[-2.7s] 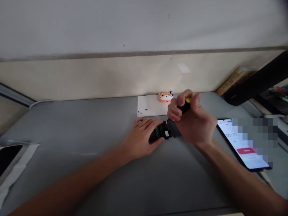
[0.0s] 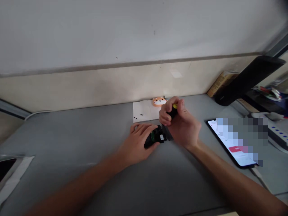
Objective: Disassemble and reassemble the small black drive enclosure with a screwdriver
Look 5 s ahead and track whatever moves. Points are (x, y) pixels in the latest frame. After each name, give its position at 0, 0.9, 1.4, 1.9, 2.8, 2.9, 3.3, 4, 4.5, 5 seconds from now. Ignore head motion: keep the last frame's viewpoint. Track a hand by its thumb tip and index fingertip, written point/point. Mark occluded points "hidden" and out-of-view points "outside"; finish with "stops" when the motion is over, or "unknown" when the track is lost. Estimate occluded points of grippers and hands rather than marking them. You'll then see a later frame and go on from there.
right hand: (180, 95)/(172, 113) (180, 97)/(172, 113) (180, 96)/(172, 113) (178, 97)/(171, 112) (178, 97)/(171, 113) (178, 98)/(170, 113) (179, 97)/(171, 113) (178, 99)/(170, 115) (178, 98)/(171, 114) (176, 100)/(170, 116)

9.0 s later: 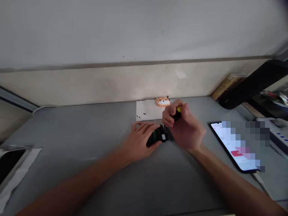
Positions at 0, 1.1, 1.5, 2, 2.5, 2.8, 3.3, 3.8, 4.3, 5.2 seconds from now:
black and yellow screwdriver: (176, 116) (175, 116) (176, 115) (176, 115) (182, 108) (198, 101) (207, 99) (201, 101) stops
tiny black screw: hidden hidden hidden hidden (156, 132) (153, 129) (143, 122) (134, 117) (132, 114) (128, 118)
left hand: (159, 140)/(160, 128) (159, 140)/(160, 128) (159, 140)/(160, 128) (159, 140)/(160, 128) (155, 131)/(155, 135) (150, 123)/(149, 127) (159, 111)/(158, 114) (134, 117)/(135, 118) (128, 111)/(130, 112) (125, 118)/(129, 121)
right hand: (184, 101)/(176, 116) (183, 101)/(174, 116) (184, 100)/(175, 115) (185, 100)/(176, 115) (198, 86)/(190, 103) (213, 83)/(206, 95) (223, 80)/(214, 93) (215, 87)/(216, 92) stops

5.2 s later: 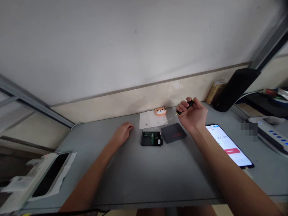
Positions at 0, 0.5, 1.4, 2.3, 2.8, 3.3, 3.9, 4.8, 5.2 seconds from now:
black and yellow screwdriver: (184, 108) (184, 108) (184, 108) (173, 112) (144, 121) (147, 122) (147, 123) (149, 122) (150, 121)
tiny black screw: (133, 127) (145, 122) (147, 124) (147, 124) hidden hidden hidden hidden hidden
left hand: (131, 127)/(134, 130) (142, 122)/(145, 124) (133, 127)/(134, 130) (144, 135)/(146, 137) stops
right hand: (192, 98)/(192, 101) (192, 95)/(192, 101) (192, 95)/(192, 102) (179, 98)/(179, 109) (142, 110)/(144, 120) (147, 112)/(148, 121) (146, 112)/(148, 121) (148, 110)/(151, 120) (148, 111)/(151, 120)

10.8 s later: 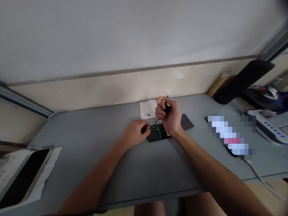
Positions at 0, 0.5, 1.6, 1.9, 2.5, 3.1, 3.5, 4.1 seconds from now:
black and yellow screwdriver: (166, 110) (173, 105) (191, 97) (194, 97) (191, 96) (177, 109) (174, 109) (172, 109)
green circuit board: (160, 131) (160, 131) (161, 131) (157, 127) (170, 146) (169, 143) stops
black enclosure base tray: (158, 134) (161, 131) (161, 131) (161, 131) (161, 131) (156, 129) (155, 127) (154, 128)
dark enclosure lid with red lettering: (183, 123) (183, 123) (183, 123) (183, 123) (183, 123) (179, 125) (179, 124) (175, 123)
left hand: (146, 127)/(149, 129) (151, 124)/(151, 127) (165, 134)/(164, 120) (159, 133)/(160, 115) (175, 155)/(177, 137) (145, 123)/(146, 124) (143, 123)/(145, 123) (143, 122)/(144, 125)
right hand: (164, 100)/(166, 109) (176, 93)/(179, 103) (192, 89)/(194, 94) (195, 86)/(196, 94) (188, 89)/(190, 100) (172, 118)/(171, 113) (170, 117)/(170, 113) (167, 114)/(167, 112)

